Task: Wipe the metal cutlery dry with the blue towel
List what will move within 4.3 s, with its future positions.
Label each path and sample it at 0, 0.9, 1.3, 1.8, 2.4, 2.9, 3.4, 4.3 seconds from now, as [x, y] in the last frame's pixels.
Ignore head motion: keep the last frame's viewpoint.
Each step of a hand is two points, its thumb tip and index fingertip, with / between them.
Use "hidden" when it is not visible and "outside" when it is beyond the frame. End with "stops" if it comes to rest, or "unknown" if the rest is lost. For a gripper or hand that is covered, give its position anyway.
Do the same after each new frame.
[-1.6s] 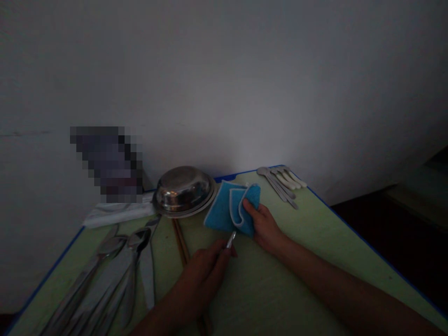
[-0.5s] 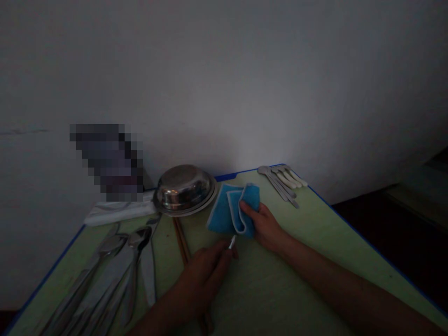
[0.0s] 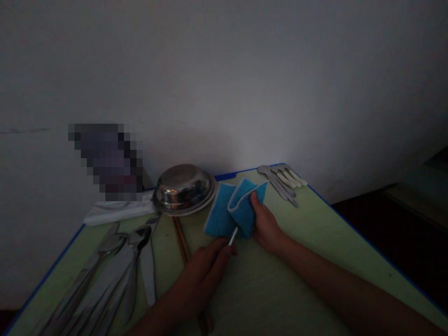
round metal spoon: [234, 232] [236, 234] [233, 230] [231, 221] [231, 229] [235, 233] [233, 233] [235, 231]
left hand: [229, 249]/[236, 255] [229, 251]/[236, 257] [225, 247]/[230, 258] [223, 244]/[229, 253] [227, 245]/[231, 256] [229, 250]/[234, 257] [227, 246]/[233, 254] [229, 263]/[229, 273]
right hand: [252, 192]/[239, 198] [247, 196]/[239, 200] [256, 190]/[241, 195] [259, 189]/[243, 190] [242, 202]/[236, 204] [245, 198]/[239, 200] [241, 204]/[237, 204] [251, 191]/[246, 192]

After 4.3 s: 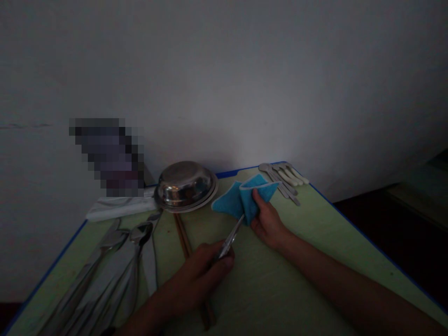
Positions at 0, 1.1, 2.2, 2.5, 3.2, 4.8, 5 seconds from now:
round metal spoon: [237, 228] [238, 232] [243, 231] [242, 233] [242, 233] [234, 239] [229, 238]
left hand: [230, 260]/[230, 269] [223, 233]/[229, 237] [238, 291]/[245, 263] [237, 273]/[247, 253] [238, 292]/[244, 268] [232, 271]/[243, 272] [230, 248]/[235, 247]
right hand: [253, 189]/[247, 189] [254, 187]/[246, 187] [250, 191]/[243, 193] [249, 191]/[243, 194] [253, 188]/[243, 193] [241, 201]/[238, 207] [242, 202]/[238, 202]

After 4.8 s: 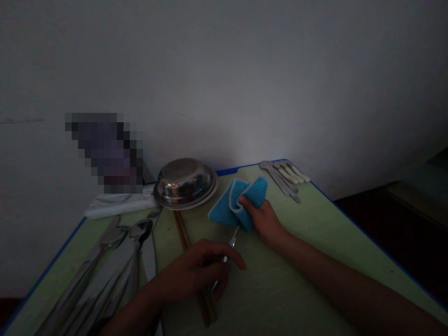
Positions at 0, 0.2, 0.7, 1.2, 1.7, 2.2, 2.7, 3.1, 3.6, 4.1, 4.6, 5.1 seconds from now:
blue towel: [238, 203] [238, 203] [243, 194] [260, 210] [251, 228] [258, 239] [264, 247] [259, 241] [260, 236] [257, 235] [256, 235] [250, 219]
round metal spoon: [234, 236] [230, 236] [230, 219] [226, 216] [224, 209] [213, 204] [210, 205] [202, 207] [207, 208] [209, 206] [216, 209] [211, 204]
left hand: [233, 269]/[244, 269] [231, 245]/[236, 244] [223, 231]/[229, 216] [221, 229]/[226, 218] [220, 224]/[222, 222] [213, 220]/[215, 219] [211, 219]/[222, 226] [224, 227]/[223, 221] [225, 229]/[219, 226] [220, 229]/[213, 233] [218, 224]/[215, 242] [211, 221]/[216, 241]
right hand: [242, 199]/[239, 204] [242, 199]/[238, 199] [263, 187]/[252, 187] [285, 183]/[275, 180] [255, 221]/[252, 214] [266, 221]/[260, 214] [275, 225]/[268, 224] [267, 220]/[256, 218] [267, 218]/[257, 208] [267, 212]/[262, 210] [262, 219]/[269, 215] [247, 244]/[248, 232]

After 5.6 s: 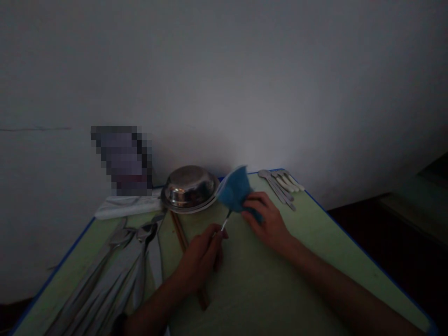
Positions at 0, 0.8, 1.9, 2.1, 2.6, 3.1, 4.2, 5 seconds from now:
blue towel: [237, 191] [246, 212] [245, 215] [242, 212] [245, 222] [248, 218] [259, 206] [257, 207]
round metal spoon: [226, 219] hidden [234, 226] [234, 234] [234, 237] [234, 239] [241, 235] [244, 238]
left hand: [224, 232]/[228, 240] [231, 246]/[234, 249] [232, 240]/[234, 246] [233, 245]/[236, 246] [233, 250]/[236, 256] [233, 241]/[236, 253] [234, 252]/[232, 263] [238, 255]/[234, 267]
right hand: [247, 215]/[245, 211] [252, 215]/[252, 208] [249, 209]/[242, 212] [248, 211]/[244, 210] [251, 208]/[245, 210] [253, 206]/[251, 214] [264, 196]/[258, 198] [262, 198]/[256, 198]

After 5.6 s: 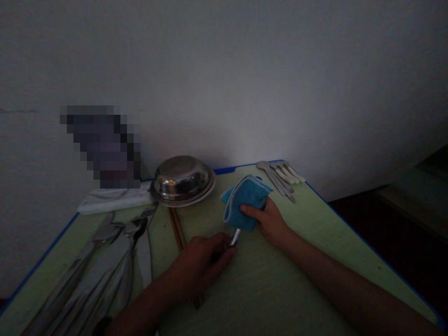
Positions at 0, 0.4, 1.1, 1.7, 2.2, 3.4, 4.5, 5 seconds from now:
blue towel: [246, 203] [243, 203] [251, 197] [252, 196] [249, 198] [252, 197] [254, 200] [260, 200]
round metal spoon: [236, 235] [234, 233] [238, 229] [227, 223] [226, 225] [232, 224] [230, 230] [236, 236]
left hand: [232, 251]/[229, 261] [232, 247]/[228, 260] [225, 260]/[213, 272] [224, 232]/[216, 249] [223, 235]/[217, 255] [225, 239]/[216, 261] [228, 242]/[219, 264] [232, 248]/[218, 270]
right hand: [244, 205]/[243, 193] [241, 204]/[243, 214] [250, 194]/[249, 193] [249, 198]/[246, 193] [247, 200]/[243, 197] [254, 190]/[248, 188] [249, 194]/[250, 195] [263, 184]/[260, 202]

